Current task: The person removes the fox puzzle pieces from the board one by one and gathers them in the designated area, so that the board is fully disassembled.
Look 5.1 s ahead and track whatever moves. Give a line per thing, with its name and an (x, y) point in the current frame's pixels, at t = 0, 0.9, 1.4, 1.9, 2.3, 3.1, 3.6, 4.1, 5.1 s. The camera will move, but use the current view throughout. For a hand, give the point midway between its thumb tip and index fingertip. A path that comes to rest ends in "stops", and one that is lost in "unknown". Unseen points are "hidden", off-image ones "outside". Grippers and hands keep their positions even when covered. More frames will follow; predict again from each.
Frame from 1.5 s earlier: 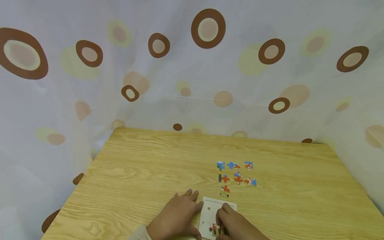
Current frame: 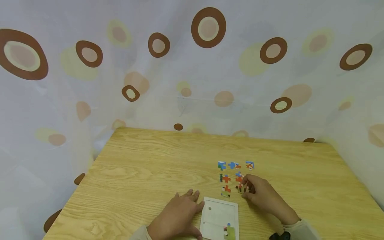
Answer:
green corner puzzle piece: (230, 233) (230, 233) (229, 232) (229, 232) (228, 232) (230, 232) (246, 199) (255, 190) (254, 189)
right hand: (243, 188) (240, 194) (228, 222) (232, 229) (231, 230) (230, 228) (244, 197) (255, 185) (255, 187)

